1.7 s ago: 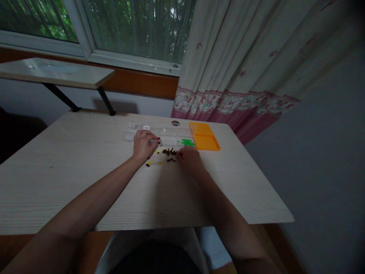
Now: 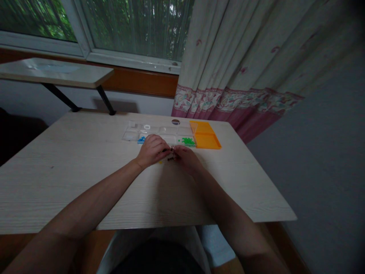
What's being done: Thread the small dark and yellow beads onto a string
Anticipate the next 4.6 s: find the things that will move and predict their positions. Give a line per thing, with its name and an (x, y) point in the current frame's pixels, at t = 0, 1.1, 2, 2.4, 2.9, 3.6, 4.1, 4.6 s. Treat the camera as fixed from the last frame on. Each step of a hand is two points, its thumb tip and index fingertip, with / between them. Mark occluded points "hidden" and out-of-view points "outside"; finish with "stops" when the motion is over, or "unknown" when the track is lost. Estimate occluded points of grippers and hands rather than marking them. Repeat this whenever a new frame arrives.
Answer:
small dark bead: (172, 149) (172, 146) (160, 137) (159, 138) (160, 142) hidden hidden hidden
left hand: (171, 152)/(168, 149) (169, 150)/(170, 147) (160, 138)/(159, 137) (159, 138)/(159, 137) (158, 140)/(159, 137) (163, 143)/(166, 140) (168, 150)/(172, 145) (169, 152)/(172, 148)
right hand: (173, 148)/(174, 153) (175, 145)/(172, 149) (181, 151)/(180, 152) (181, 153)/(179, 153) (181, 152)/(181, 154) (181, 150)/(180, 151) (176, 149)/(174, 150) (174, 151)/(174, 152)

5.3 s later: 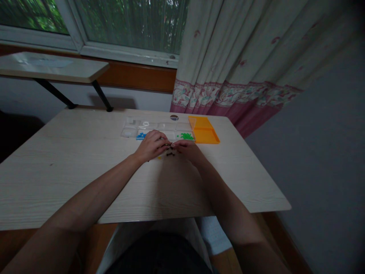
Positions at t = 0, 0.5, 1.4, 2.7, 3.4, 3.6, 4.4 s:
small dark bead: (171, 143) (171, 143) (160, 135) (159, 139) (159, 139) hidden hidden
left hand: (168, 148)/(170, 144) (168, 147)/(169, 144) (159, 135)/(158, 134) (158, 136)/(158, 134) (159, 136)/(160, 134) (162, 138)/(163, 136) (168, 147)/(170, 142)

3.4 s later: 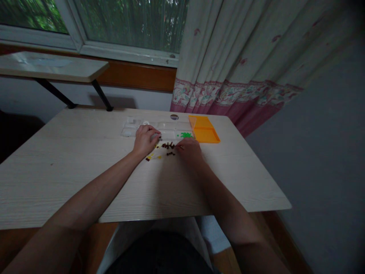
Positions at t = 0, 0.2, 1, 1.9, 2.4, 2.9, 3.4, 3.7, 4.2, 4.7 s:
small dark bead: hidden (175, 145) (172, 142) (171, 142) (171, 142) (171, 141) (171, 141) (170, 139) (166, 137) (165, 136)
left hand: (159, 136)/(160, 133) (162, 137)/(163, 135) (168, 146)/(170, 141) (168, 146)/(170, 142) (168, 145)/(170, 142) (168, 145)/(170, 142) (167, 144)/(170, 140) (167, 143)/(170, 140) (165, 141)/(167, 138) (163, 139)/(166, 137)
right hand: (178, 146)/(177, 147) (177, 145)/(175, 145) (173, 144)/(172, 144) (172, 144)/(171, 145) (171, 143)/(170, 146) (172, 142)/(170, 146) (172, 142)/(168, 144) (174, 142)/(170, 141) (178, 145)/(175, 140) (180, 147)/(176, 143)

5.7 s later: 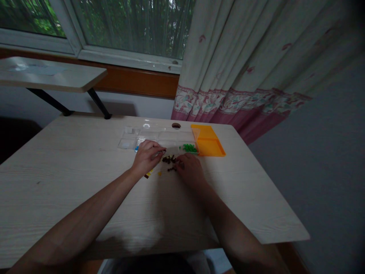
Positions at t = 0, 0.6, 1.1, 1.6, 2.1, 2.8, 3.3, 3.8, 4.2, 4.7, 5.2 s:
small dark bead: hidden hidden hidden hidden (173, 159) (173, 159) (172, 157) (172, 157) (169, 152) (165, 147) (162, 145)
left hand: (163, 152)/(165, 150) (160, 148)/(161, 146) (159, 148)/(160, 146) (159, 148)/(161, 144) (163, 151)/(165, 147) (167, 159)/(171, 154) (167, 159)/(170, 156) (167, 159)/(169, 156) (165, 155)/(166, 153) (162, 150)/(162, 149) (160, 148)/(159, 146)
right hand: (176, 164)/(176, 162) (176, 164)/(175, 163) (176, 164)/(174, 163) (176, 165)/(174, 164) (177, 161)/(175, 160) (174, 161)/(172, 162) (176, 157)/(174, 162) (176, 157)/(173, 162) (179, 155)/(175, 157) stops

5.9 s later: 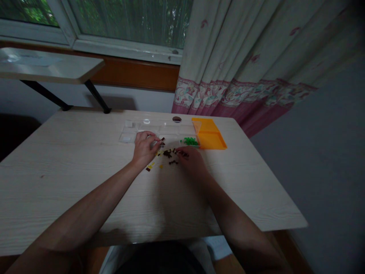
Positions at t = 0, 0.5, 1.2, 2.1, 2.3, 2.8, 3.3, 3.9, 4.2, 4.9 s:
small dark bead: hidden hidden hidden hidden hidden (174, 153) (172, 152) (172, 152) (165, 144) (163, 142)
left hand: (160, 142)/(160, 141) (160, 142)/(160, 141) (160, 141)/(159, 141) (160, 141)/(160, 141) (161, 142)/(161, 142) (168, 151)/(169, 149) (169, 155)/(171, 152) (169, 154)/(170, 153) (164, 146)/(165, 145) (162, 143)/(162, 142)
right hand: (179, 154)/(176, 151) (175, 158)/(171, 155) (177, 159)/(172, 158) (177, 158)/(173, 158) (176, 158)/(174, 157) (178, 155)/(174, 154) (176, 155)/(172, 155) (177, 154)/(172, 153) (176, 155)/(172, 154) (172, 163)/(171, 161)

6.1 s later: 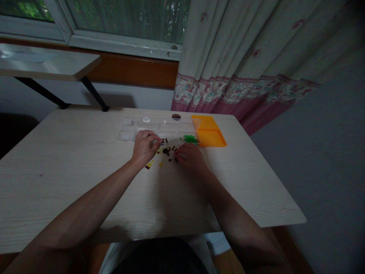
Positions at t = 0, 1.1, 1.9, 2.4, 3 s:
left hand: (160, 141)/(160, 140) (166, 147)/(168, 145) (170, 156)/(170, 152) (168, 153)/(170, 150) (169, 153)/(170, 150)

